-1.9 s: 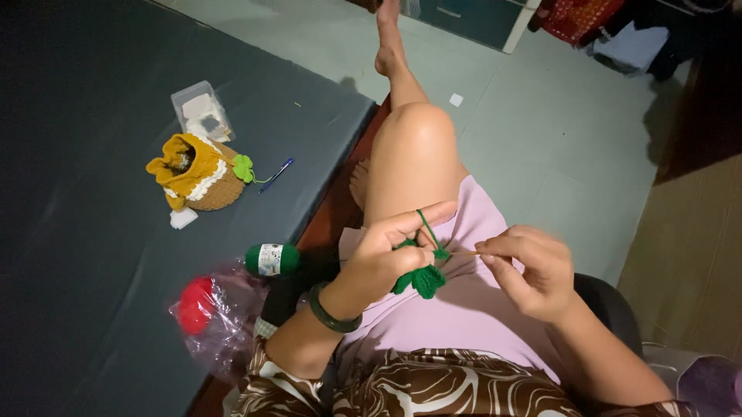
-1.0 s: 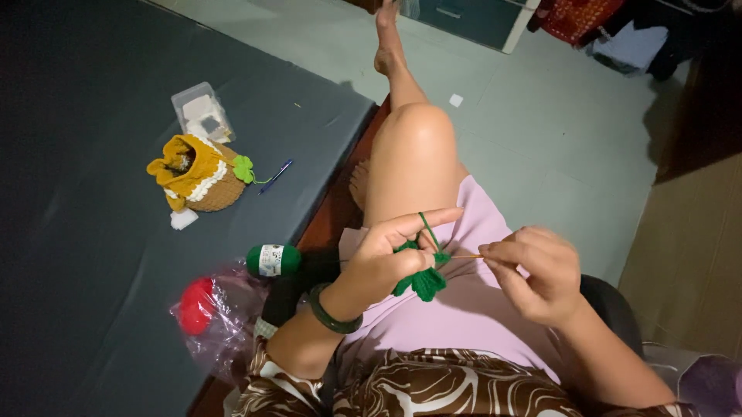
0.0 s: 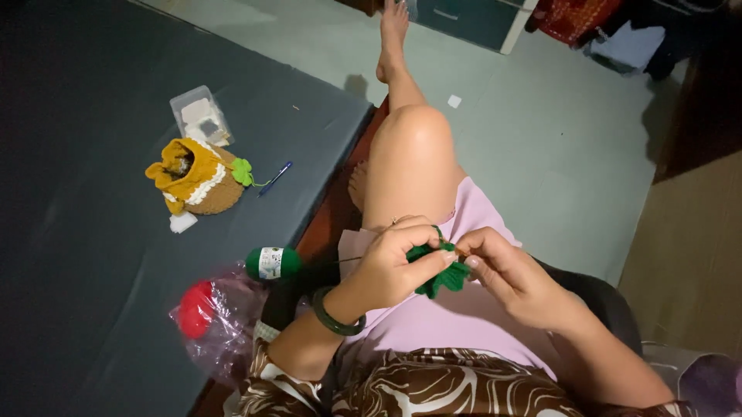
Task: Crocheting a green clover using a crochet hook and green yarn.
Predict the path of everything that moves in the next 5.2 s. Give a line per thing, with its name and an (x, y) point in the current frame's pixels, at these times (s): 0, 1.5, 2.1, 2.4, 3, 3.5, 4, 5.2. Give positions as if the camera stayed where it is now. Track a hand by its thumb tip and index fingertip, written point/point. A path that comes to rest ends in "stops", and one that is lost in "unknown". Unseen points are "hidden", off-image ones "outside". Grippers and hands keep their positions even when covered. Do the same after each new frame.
green crocheted clover: (441, 268) (448, 261) (440, 258) (428, 269) (418, 268) (428, 268) (433, 268) (424, 272)
thin copper-coloured crochet hook: (459, 255) (464, 246) (460, 238) (459, 236) (463, 245) (463, 242) (463, 245) (475, 249)
left hand: (446, 255)/(434, 258) (452, 251)/(459, 216) (453, 236)/(452, 228) (442, 246)/(440, 201) (435, 248)/(448, 209) (439, 253)/(454, 217) (449, 246)/(463, 221) (444, 253)/(457, 231)
right hand: (471, 260)/(455, 258) (472, 251)/(450, 235) (460, 243)/(456, 225) (472, 242)/(461, 234) (492, 249)/(473, 247) (473, 250)/(452, 232) (473, 248)/(452, 236) (487, 249)/(473, 244)

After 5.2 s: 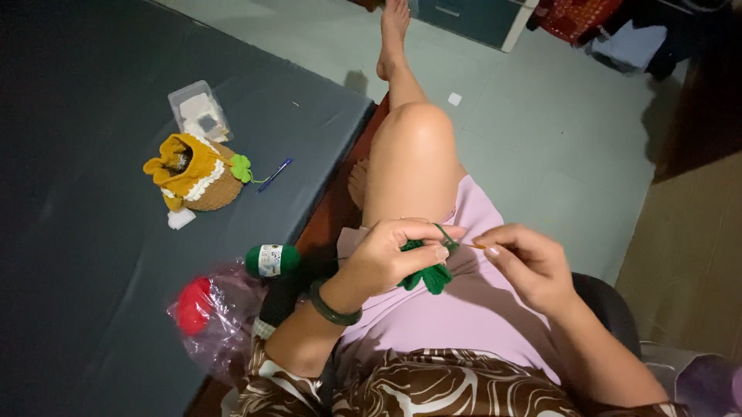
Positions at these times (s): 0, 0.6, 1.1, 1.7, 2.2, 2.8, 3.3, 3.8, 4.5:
green crocheted clover: (427, 270) (445, 248) (431, 223) (416, 179) (412, 170) (419, 169) (423, 173) (432, 166) (409, 182)
thin copper-coloured crochet hook: (478, 247) (465, 231) (440, 190) (440, 156) (422, 137) hidden hidden hidden (424, 169)
green yarn skein with white label: (272, 261) (272, 261) (272, 261) (272, 261) (272, 261) (269, 246) (275, 256) (5, 351) (176, 259)
left hand: (447, 251)/(461, 228) (439, 244)/(446, 233) (421, 224)/(423, 187) (413, 175)/(407, 146) (385, 160)/(377, 134) (278, 220)/(279, 220) (277, 265)/(272, 251) (34, 364)/(10, 360) (243, 192)/(220, 190)
right hand: (490, 248)/(476, 242) (478, 241)/(462, 222) (452, 201)/(441, 180) (446, 163)/(437, 143) (417, 172)/(425, 131) (423, 165)/(431, 132) (427, 170)/(437, 134) (440, 163)/(443, 134) (435, 176)/(420, 152)

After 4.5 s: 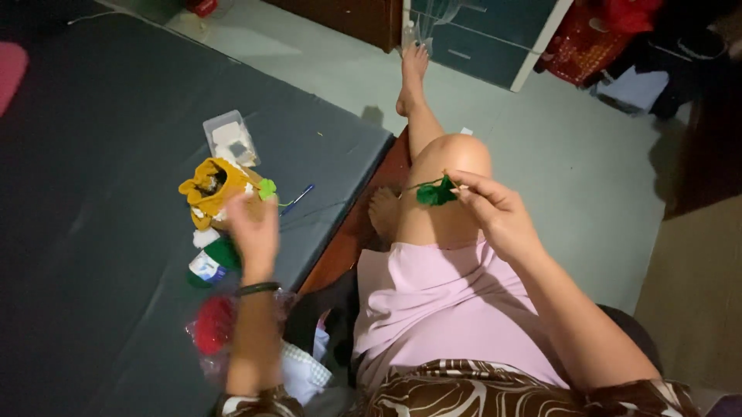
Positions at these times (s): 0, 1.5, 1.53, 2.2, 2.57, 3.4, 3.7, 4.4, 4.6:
green crocheted clover: (437, 193) (437, 258) (437, 260) (437, 273) (431, 269) hidden hidden hidden hidden
thin copper-coloured crochet hook: (452, 182) (468, 236) (468, 237) (469, 247) hidden hidden hidden hidden hidden
left hand: (273, 200)/(253, 196) (452, 237)/(450, 198) (452, 239)/(451, 200) (454, 248)/(457, 219) (442, 246)/(452, 229) (438, 242)/(452, 235) (445, 242)/(455, 234) (445, 240)/(461, 226) (449, 239)/(466, 222)
right hand: (462, 189)/(448, 166) (476, 247)/(465, 216) (477, 249)/(466, 218) (480, 258)/(466, 236) (493, 258)/(463, 246) (497, 260)/(463, 247) (493, 261)/(463, 248) (505, 259)/(462, 240) (503, 260)/(465, 242)

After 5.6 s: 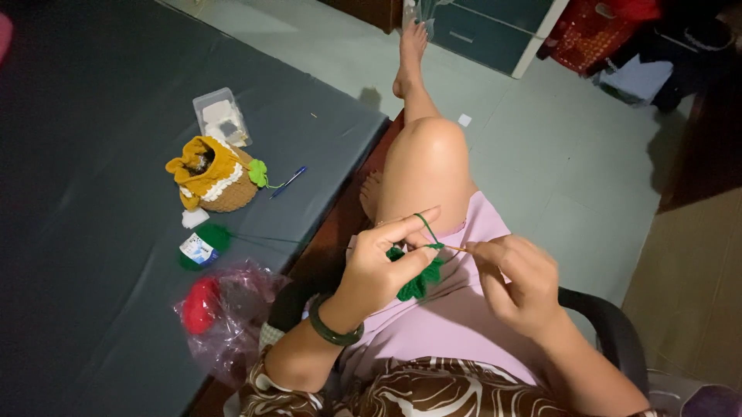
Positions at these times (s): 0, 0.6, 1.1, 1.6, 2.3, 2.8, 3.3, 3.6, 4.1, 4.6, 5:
green crocheted clover: (417, 273) (426, 275) (413, 266) (426, 264) (446, 261) (419, 275) (418, 275) (425, 277) (426, 269) (420, 266) (414, 260)
left hand: (432, 251)/(438, 210) (439, 254)/(449, 224) (429, 248)/(442, 233) (424, 245)/(446, 228) (447, 246)/(447, 220) (436, 262)/(439, 220) (431, 259)/(443, 225) (437, 261)/(450, 229) (442, 255)/(451, 229) (437, 253)/(444, 237) (428, 246)/(440, 240)
right hand: (485, 255)/(467, 252) (470, 260)/(454, 241) (489, 266)/(455, 253) (494, 260)/(450, 250) (462, 252)/(456, 246) (492, 251)/(466, 246) (475, 253)/(461, 251) (466, 259)/(451, 234) (476, 257)/(459, 241) (499, 262)/(461, 250) (506, 263)/(457, 252)

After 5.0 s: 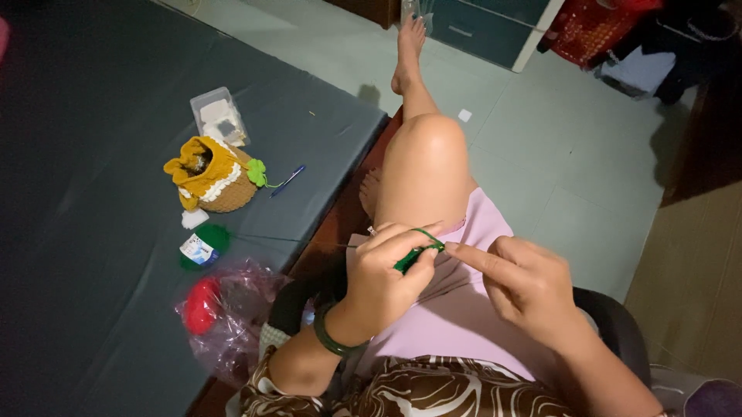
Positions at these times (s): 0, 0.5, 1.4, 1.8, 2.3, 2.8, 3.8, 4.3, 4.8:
green crocheted clover: (413, 261) (414, 264) (416, 271) (421, 273) (408, 264) (413, 265) (420, 267) (412, 267) (420, 265)
left hand: (427, 246)/(438, 240) (432, 244)/(441, 223) (429, 255)/(439, 237) (433, 258)/(446, 234) (430, 256)/(439, 245) (425, 249)/(435, 235) (435, 256)/(437, 218) (424, 255)/(434, 221) (432, 260)/(446, 224)
right hand: (506, 262)/(456, 252) (486, 261)/(452, 243) (495, 254)/(453, 246) (469, 266)/(445, 244) (485, 266)/(451, 254) (490, 263)/(451, 250) (477, 256)/(451, 244) (487, 263)/(451, 251) (471, 259)/(454, 242)

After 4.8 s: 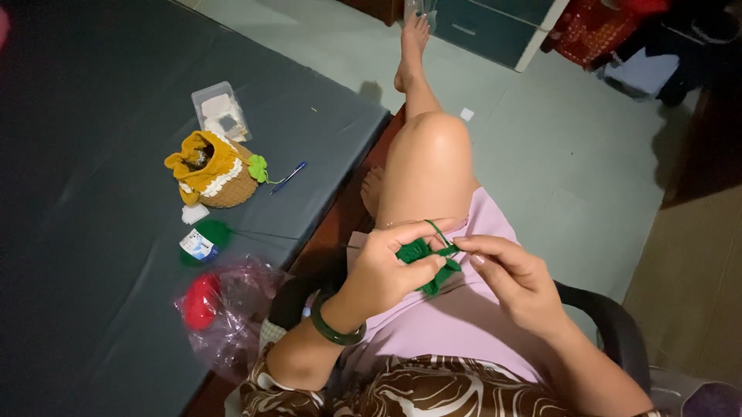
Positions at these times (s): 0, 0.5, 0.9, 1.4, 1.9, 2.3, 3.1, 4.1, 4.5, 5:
green crocheted clover: (427, 265) (418, 261) (422, 263) (429, 254) (437, 245) (431, 256) (429, 259) (424, 261) (435, 257) (434, 250)
left hand: (438, 261)/(453, 224) (434, 250)/(448, 237) (425, 251)/(449, 231) (438, 242)/(451, 223) (455, 245)/(445, 199) (442, 259)/(445, 206) (439, 259)/(451, 218) (439, 253)/(454, 230) (426, 259)/(455, 228) (449, 243)/(453, 232)
right hand: (477, 260)/(460, 243) (494, 264)/(461, 251) (509, 262)/(456, 251) (500, 261)/(460, 238) (470, 251)/(469, 233) (491, 255)/(466, 243) (491, 264)/(462, 251) (496, 268)/(461, 254) (507, 272)/(457, 254) (480, 250)/(456, 233)

